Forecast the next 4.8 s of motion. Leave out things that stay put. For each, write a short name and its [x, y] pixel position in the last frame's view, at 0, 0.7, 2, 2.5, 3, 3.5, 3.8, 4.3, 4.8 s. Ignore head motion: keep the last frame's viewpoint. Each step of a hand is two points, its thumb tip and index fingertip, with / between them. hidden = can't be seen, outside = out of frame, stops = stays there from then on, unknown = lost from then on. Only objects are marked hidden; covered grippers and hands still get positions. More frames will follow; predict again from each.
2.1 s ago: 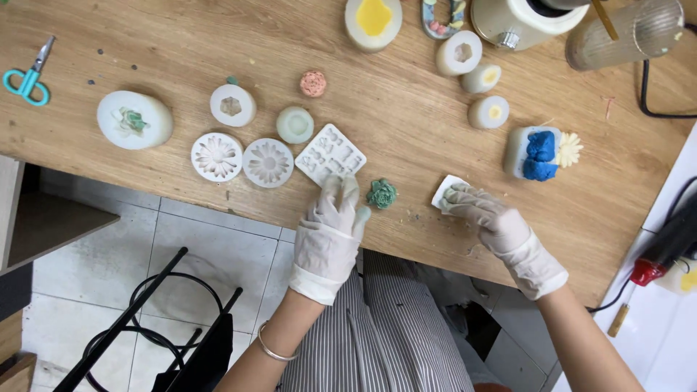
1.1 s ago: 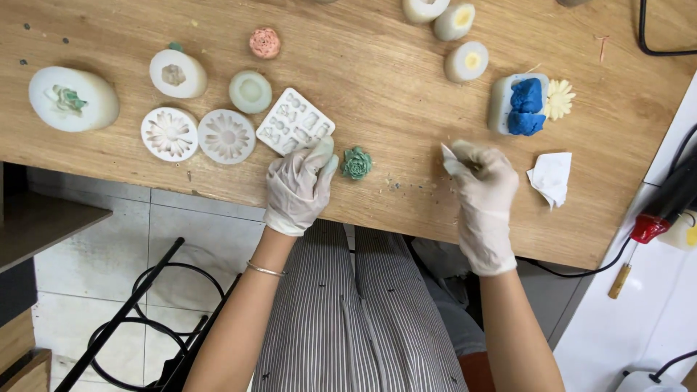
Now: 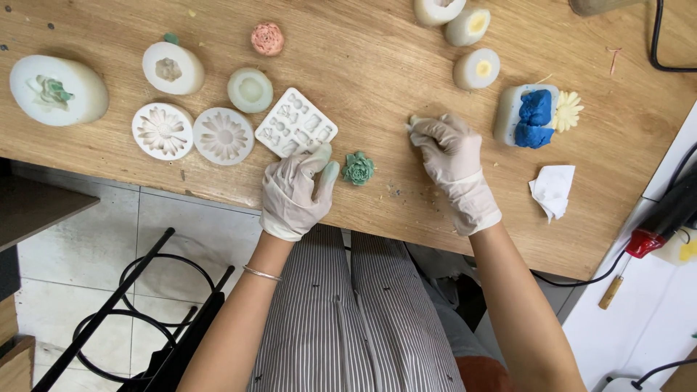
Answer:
small white triangular scraper: [409, 127] [403, 102] hidden hidden [332, 74] [313, 69] [380, 132] [423, 133] [464, 135]
green wax succulent: [357, 168] [357, 168] [357, 168] [357, 168] [357, 168] [357, 168] [357, 168] [357, 168] [361, 146]
left hand: [333, 167]/[325, 155] [326, 170]/[317, 160] [328, 174]/[319, 163] [328, 176]/[321, 168] [327, 175]/[318, 169] [324, 172]/[315, 169] [324, 165]/[314, 165] [338, 170]/[318, 156] [382, 161]/[357, 108]
right hand: [418, 132]/[417, 122] [401, 108]/[405, 96] [322, 69]/[318, 64] [323, 72]/[314, 67] [346, 70]/[327, 70] [329, 66]/[299, 58] [394, 120]/[368, 121] [418, 136]/[415, 118] [473, 139]/[485, 129]

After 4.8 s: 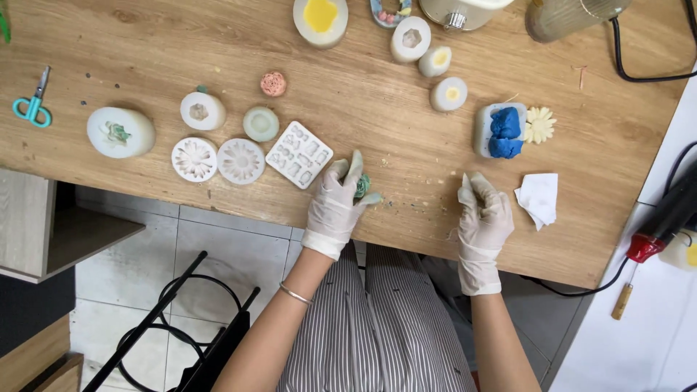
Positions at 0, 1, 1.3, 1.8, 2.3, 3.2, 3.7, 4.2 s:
white paper tissue: [538, 198] [545, 176] [543, 171] [438, 185] [398, 205] [524, 188] [498, 215] [498, 215]
green wax succulent: [360, 185] [366, 73] [346, 86] stops
square white multi-cavity mold: [300, 155] [300, 155] [305, 157] [313, 160] [316, 168] [343, 169] [395, 221] [420, 219]
left hand: [379, 200]/[359, 153] [388, 89]/[368, 60] [390, 121]/[358, 76] [334, 190]/[275, 151] [305, 182]/[304, 173] [303, 179]/[331, 169] [381, 228]/[382, 211] [363, 199]/[376, 195]
right hand: [464, 188]/[475, 179] [536, 188]/[554, 171] [535, 177]/[547, 169] [439, 189]/[443, 171] [401, 206]/[406, 192] [532, 200]/[552, 189] [449, 231]/[429, 194] [453, 224]/[441, 177]

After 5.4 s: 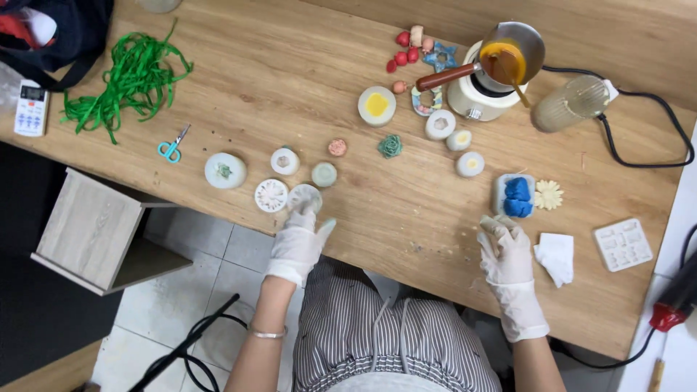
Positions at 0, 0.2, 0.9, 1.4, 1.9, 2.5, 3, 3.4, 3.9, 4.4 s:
white paper tissue: [555, 257] [555, 257] [555, 257] [498, 190] [330, 180] [195, 72] [237, 92] [242, 107] [265, 103] [250, 90]
small pale green round mold: [323, 174] [316, 166] [167, 101] [194, 79] stops
white round mold with hexagonal cavity: [284, 161] [284, 161] [284, 161] hidden hidden [167, 99] [186, 97] [200, 100] [198, 121] [198, 121]
pink wax flower: [338, 147] [338, 147] [338, 147] [338, 147] [338, 147] [338, 147] [338, 147] [338, 147] [258, 84] hidden
left hand: [334, 227]/[318, 204] [333, 192]/[323, 157] [190, 109]/[166, 89] [272, 147]/[272, 132] [288, 152]/[293, 150] [186, 129]/[189, 122] [203, 122]/[204, 111] [216, 118]/[215, 115] [272, 107]/[273, 100] [170, 82]/[165, 72]
right hand: [491, 229]/[491, 220] [442, 239]/[446, 228] [444, 219]/[463, 209] [505, 210]/[501, 203] [345, 202]/[350, 194] [236, 113]/[220, 99] [276, 130]/[260, 122] [266, 142]/[262, 128] [292, 136]/[280, 128] [269, 133]/[270, 126]

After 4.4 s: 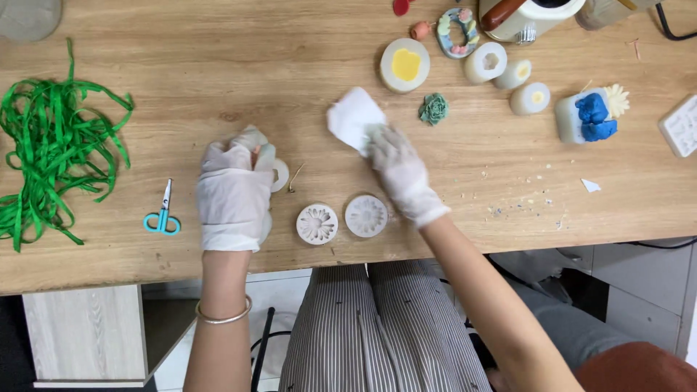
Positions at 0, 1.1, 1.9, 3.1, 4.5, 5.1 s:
white paper tissue: [356, 119] [585, 163] [518, 178] [554, 274] stops
small white triangular scraper: [590, 185] [590, 185] [590, 185] outside outside outside
translucent round daisy mold: [366, 216] [439, 197] hidden [422, 264] stops
large round mold with yellow wax: [405, 65] [405, 65] [405, 65] [421, 234] [496, 203] [493, 205]
left hand: [271, 150]/[258, 139] [420, 213]/[432, 181] [438, 153]/[428, 101] [450, 219]/[452, 217] [517, 187]/[511, 187] [510, 196]/[499, 183]
right hand: [372, 157]/[372, 147] [542, 168]/[544, 151] [472, 195]/[472, 171] [563, 198]/[570, 192] [575, 230]/[577, 222] [572, 238]/[576, 232]

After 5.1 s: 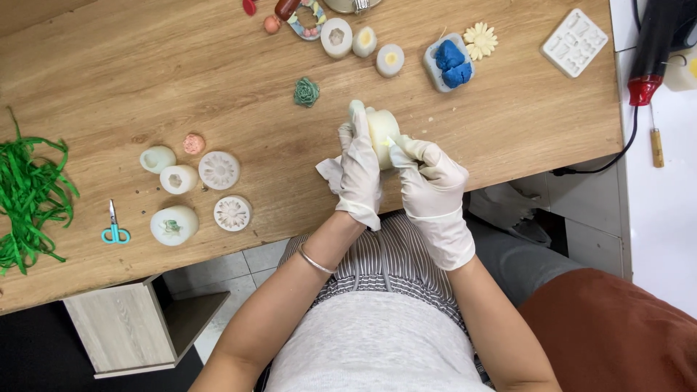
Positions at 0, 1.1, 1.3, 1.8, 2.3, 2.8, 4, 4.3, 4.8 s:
small white triangular scraper: [395, 148] [403, 152] [401, 160] [410, 157] [409, 136] [401, 165] [399, 178] [418, 168] [421, 183]
large round mold with yellow wax: [382, 138] [375, 147] [377, 153] [382, 158] [388, 158] [378, 161] [371, 161] [372, 168] [373, 162]
left hand: [355, 119]/[364, 110] [348, 119]/[360, 125] [353, 119]/[362, 128] [361, 123]/[369, 131] [363, 122]/[380, 131] [355, 129]/[377, 143] [344, 135]/[374, 146] stops
right hand: [395, 148]/[401, 142] [400, 158]/[401, 149] [400, 163]/[400, 153] [407, 163]/[402, 151] [403, 140]/[404, 130] [399, 171]/[393, 166] [403, 190]/[393, 186] [413, 179]/[399, 172] [408, 188]/[395, 180]

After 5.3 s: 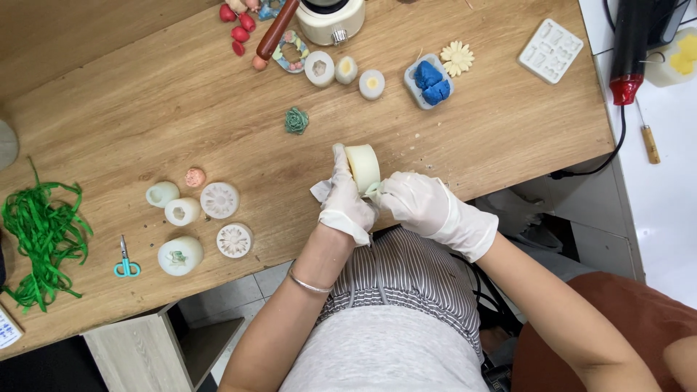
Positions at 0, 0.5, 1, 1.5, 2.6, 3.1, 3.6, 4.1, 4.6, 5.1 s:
small white triangular scraper: [371, 192] [393, 159] [382, 169] [393, 160] [388, 164] [377, 145] [378, 143] [375, 149] [370, 141] [373, 165]
left hand: [336, 145]/[363, 154] [351, 141]/[369, 147] [350, 145]/[365, 149] [349, 137]/[349, 139] [347, 143]/[335, 137] [338, 136]/[333, 142] [329, 140]/[340, 139] [323, 144]/[334, 140] [321, 140]/[333, 145] [310, 139]/[322, 144]
right hand: [396, 202]/[381, 198] [398, 166]/[401, 148] [395, 181]/[390, 166] [414, 165]/[397, 151] [407, 164]/[389, 150] [410, 140]/[381, 129] [407, 134]/[380, 126] [406, 142]/[376, 136] [403, 136]/[373, 128] [397, 159]/[378, 154]

